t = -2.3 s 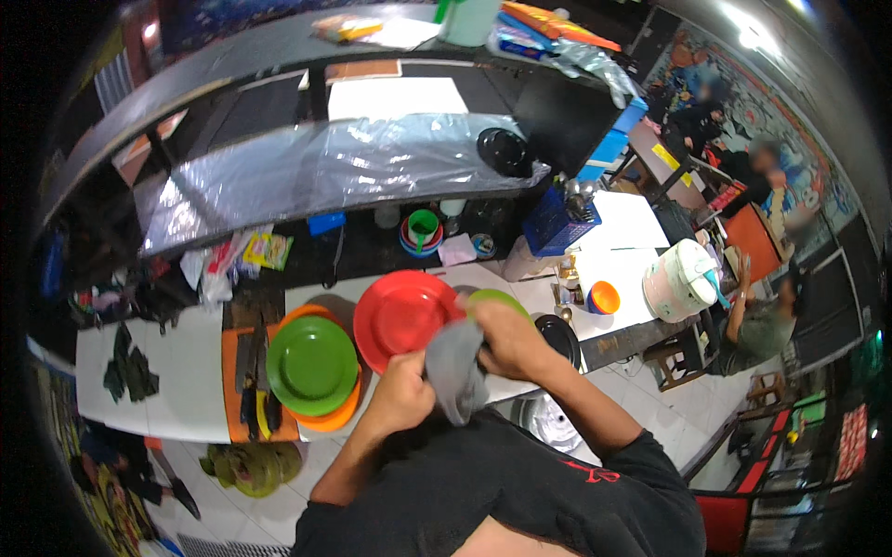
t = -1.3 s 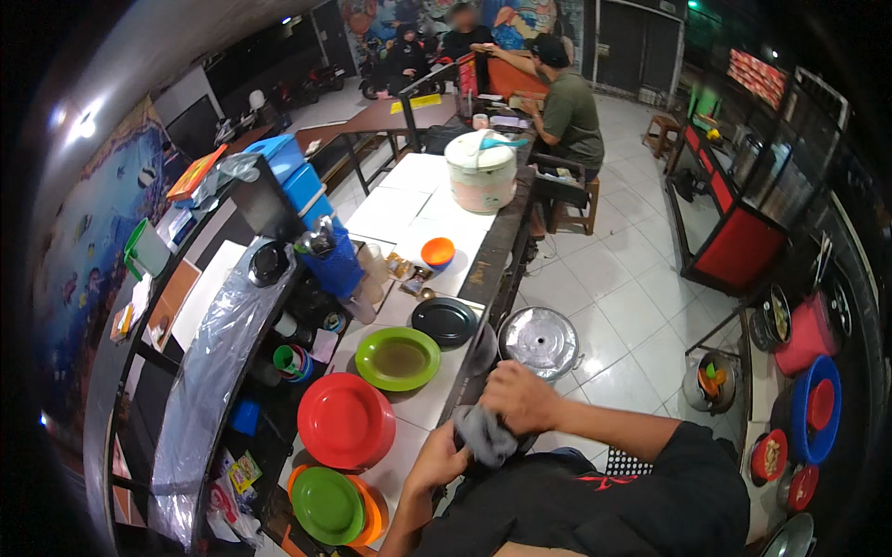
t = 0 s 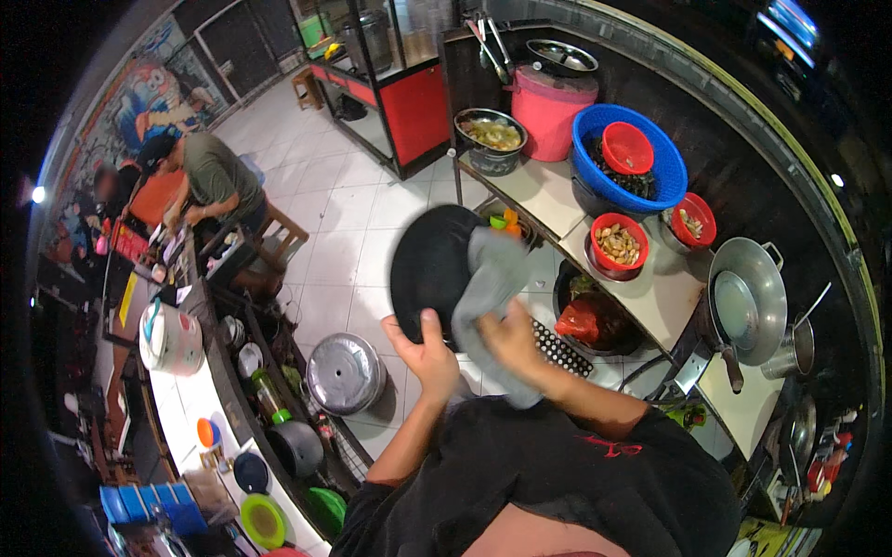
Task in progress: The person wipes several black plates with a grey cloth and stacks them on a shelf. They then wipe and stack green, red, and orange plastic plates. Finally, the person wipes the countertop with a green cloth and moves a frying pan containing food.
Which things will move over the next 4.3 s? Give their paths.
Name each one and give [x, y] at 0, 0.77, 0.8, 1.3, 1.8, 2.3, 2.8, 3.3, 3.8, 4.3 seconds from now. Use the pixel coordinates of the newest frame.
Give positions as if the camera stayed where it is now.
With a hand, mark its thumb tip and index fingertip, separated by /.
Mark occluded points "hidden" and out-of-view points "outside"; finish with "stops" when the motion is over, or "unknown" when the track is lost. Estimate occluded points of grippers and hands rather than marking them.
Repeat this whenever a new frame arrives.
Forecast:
grey cloth: [491, 299] [421, 222] [418, 218] [396, 283] [368, 316] [346, 338] [330, 493] [338, 549] [282, 524] [266, 455]
black oval plate: [435, 272] [378, 218] [374, 222] [354, 324] [350, 368] [325, 376] [322, 537] outside [309, 540] [272, 489]
left hand: [428, 311]/[411, 302] [372, 248]/[365, 247] [370, 252]/[363, 250] [352, 340]/[337, 343] [383, 360]/[365, 373] [329, 412]/[326, 406] [339, 552]/[334, 542] outside outside/[291, 554] [248, 503]/[262, 504]
right hand: [482, 313]/[480, 300] [419, 240]/[413, 235] [415, 240]/[407, 233] [411, 293]/[393, 292] [393, 328]/[380, 334] [364, 353]/[347, 348] [351, 500]/[334, 502] [352, 553]/outside [280, 523]/[274, 526] [270, 460]/[279, 464]

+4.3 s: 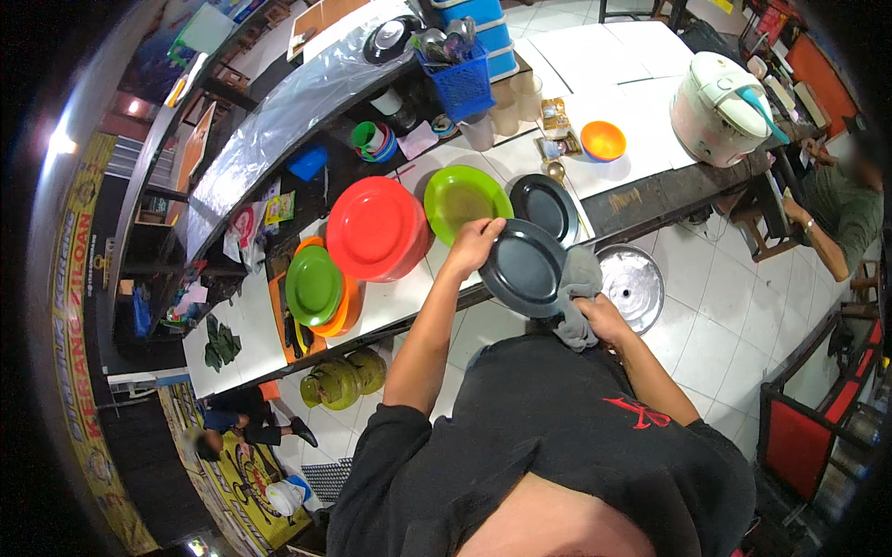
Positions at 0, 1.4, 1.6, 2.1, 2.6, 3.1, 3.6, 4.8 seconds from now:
grey cloth: [577, 290] [607, 291] [601, 275] [376, 120] [373, 81] [414, 150] [439, 246] outside
black oval plate: [525, 267] [544, 208] stops
black oval plate: [392, 38] [401, 34] [402, 50] [409, 55] [411, 54] [389, 40] [261, 338] outside
left hand: [503, 221]/[500, 233] [408, 58]/[406, 42] [385, 32]/[378, 22] [405, 29]/[392, 18] [401, 19]/[396, 24] [358, 12]/[363, 18] [215, 348]/[225, 337] outside
right hand: [571, 303]/[561, 299] [605, 286]/[608, 291] [593, 277]/[596, 280] [387, 131]/[390, 95] [369, 90]/[381, 69] [415, 169]/[417, 140] [455, 255]/[437, 229] outside

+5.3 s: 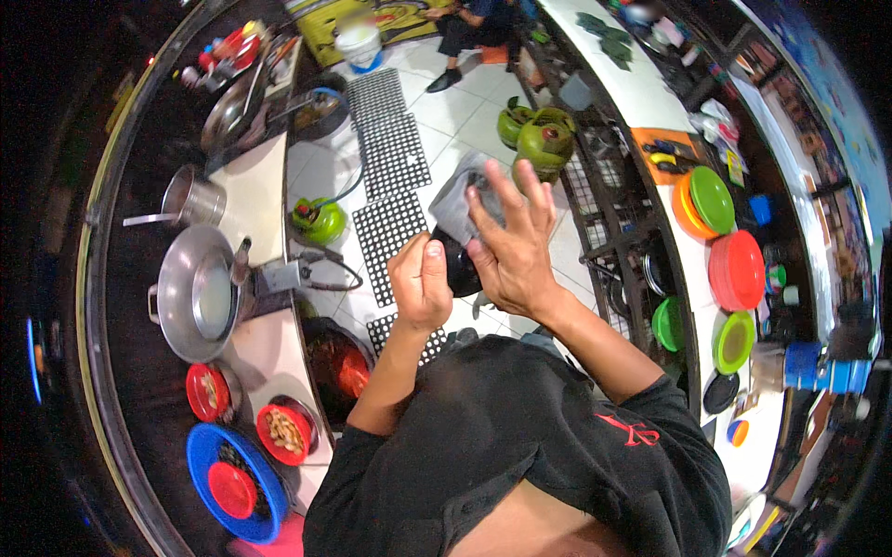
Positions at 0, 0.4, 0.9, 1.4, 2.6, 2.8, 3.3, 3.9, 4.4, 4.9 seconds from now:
grey cloth: [463, 202] [544, 204] [694, 295] [709, 284] [693, 368] [707, 341] [673, 368] [685, 401] [663, 403] [695, 460]
black oval plate: [457, 262] [621, 234] [739, 267] [762, 309] [755, 342] [733, 348] [739, 359] [728, 419] [748, 399] [785, 279]
left hand: [431, 243]/[438, 256] [556, 217]/[555, 242] [718, 209]/[718, 216] [756, 257]/[752, 270] [777, 298]/[772, 310] [758, 336]/[748, 334] [765, 334]/[752, 329] [738, 414]/[738, 418] [760, 389]/[753, 390] [790, 262]/[789, 260]
right hand: [473, 244]/[466, 200] [570, 262]/[580, 225] [750, 314]/[758, 312] [735, 311]/[752, 295] [756, 375]/[745, 380] [748, 353]/[743, 367] [738, 383]/[726, 391] [741, 425]/[737, 436] [731, 417]/[718, 413] [752, 480]/[748, 475]

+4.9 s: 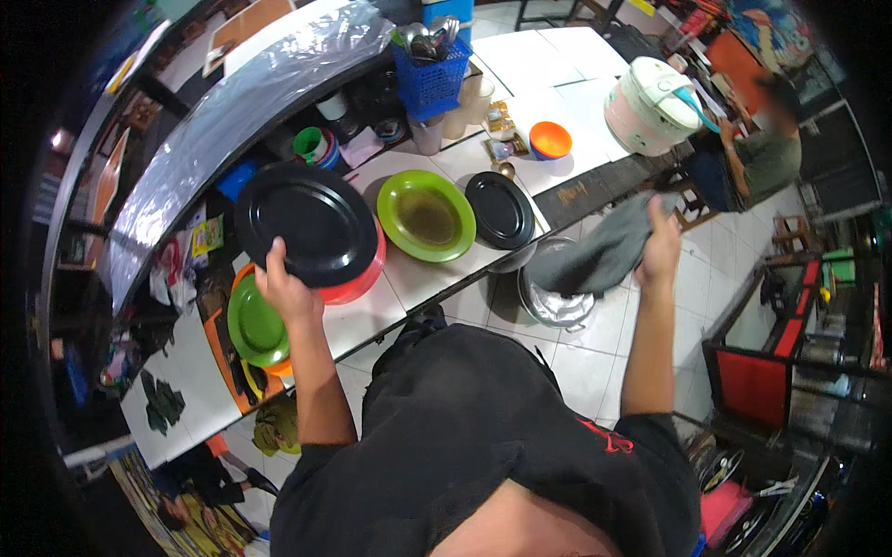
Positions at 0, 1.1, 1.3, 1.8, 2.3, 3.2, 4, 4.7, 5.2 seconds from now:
grey cloth: [602, 251] [566, 96] stops
black oval plate: [499, 210] [499, 210] [521, 201] [454, 167] [360, 157] hidden hidden hidden hidden
black oval plate: [305, 224] [369, 216] [398, 208] [395, 172] [370, 106] [342, 25] [341, 37] [348, 31] [348, 31]
stack of black plates: [499, 213] [499, 214] [516, 206] [444, 173] [366, 161] [342, 28] [340, 41] [348, 35] [348, 35]
stack of lime green oval plates: [425, 216] [425, 216] [425, 216] [425, 216] [425, 216] [425, 216] [425, 216] [429, 220] [323, 92]
left hand: [274, 239]/[272, 221] [340, 220]/[339, 212] [371, 209]/[372, 199] [386, 180]/[412, 170] [337, 173]/[347, 163] [344, 104]/[322, 77] [320, 67]/[307, 52] [399, 199]/[397, 182] [277, 101]/[273, 80]
right hand: [656, 198]/[644, 196] [520, 232]/[526, 236] [540, 228]/[540, 229] [494, 197]/[493, 196] [401, 175]/[404, 156] [346, 34]/[334, 19] [320, 99]/[324, 78] [463, 243]/[480, 239] [379, 105]/[382, 73]

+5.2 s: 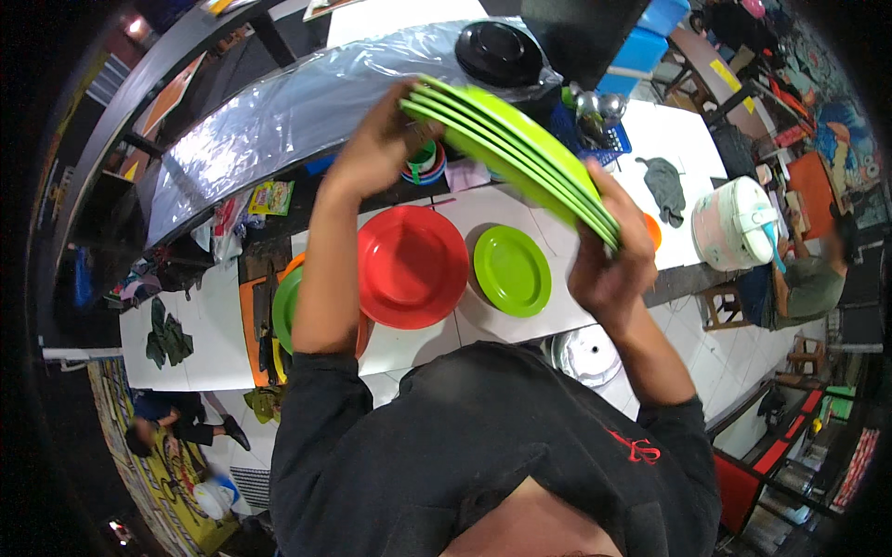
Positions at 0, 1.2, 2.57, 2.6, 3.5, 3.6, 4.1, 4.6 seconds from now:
stack of lime green oval plates: [513, 156] [410, 66] [406, 76] stops
small lime green plate: [511, 270] [511, 270] [512, 266] [514, 266] [408, 54] [414, 51] [412, 57] [404, 54]
left hand: [433, 119]/[433, 88] [370, 42]/[372, 37] [509, 286]/[504, 272] [509, 289]/[504, 275] [356, 46]/[365, 57] [367, 42]/[369, 57] [366, 52]/[367, 57] [393, 311]/[368, 311]
right hand: [582, 219]/[607, 197] [401, 117]/[397, 80] [535, 288]/[537, 293] [535, 286]/[535, 290] [407, 101]/[389, 83] [408, 91]/[390, 76] [389, 106]/[393, 83] [448, 260]/[465, 243]

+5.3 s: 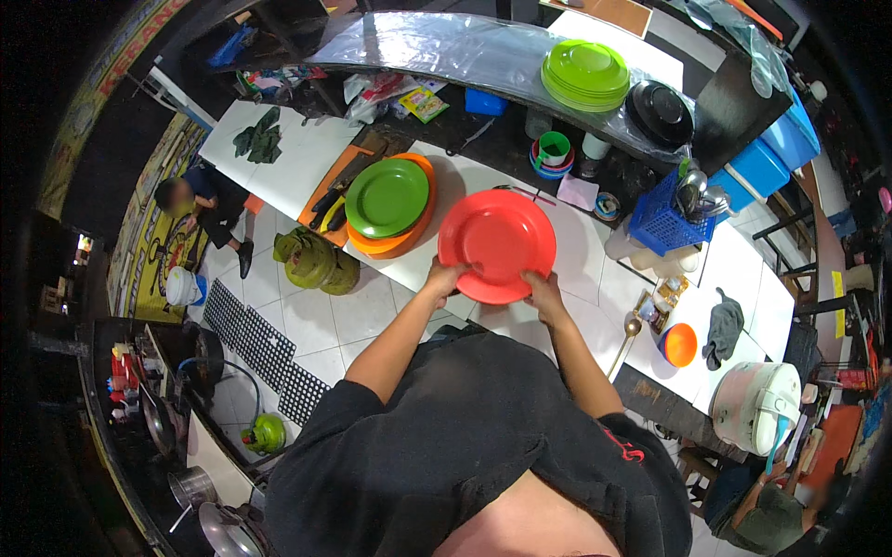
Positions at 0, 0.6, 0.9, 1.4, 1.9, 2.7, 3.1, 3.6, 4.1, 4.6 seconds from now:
stack of red plates: [496, 245] [514, 266] [519, 262] [519, 262] [519, 262] [519, 262] [519, 262] [519, 262] [527, 275] [509, 275]
dark green oval plate: [386, 198] [386, 198] [387, 192] [363, 122] [453, 26] [514, 55] [518, 61] [494, 43] stops
left hand: [473, 263]/[467, 252] [415, 225]/[401, 214] [371, 206]/[363, 195] [358, 153]/[361, 136] [445, 9]/[459, 19] [491, 20]/[498, 31] [493, 27]/[486, 35] [454, 74]/[459, 69] [498, 257]/[506, 255] [473, 265]/[486, 253]
right hand: [524, 269]/[526, 267] [537, 269]/[574, 256] [429, 224]/[449, 219] [420, 161]/[432, 147] [490, 55]/[485, 45] [561, 69]/[579, 59] [562, 70]/[580, 62] [601, 150]/[624, 148] [556, 312]/[552, 315] [540, 306]/[541, 301]

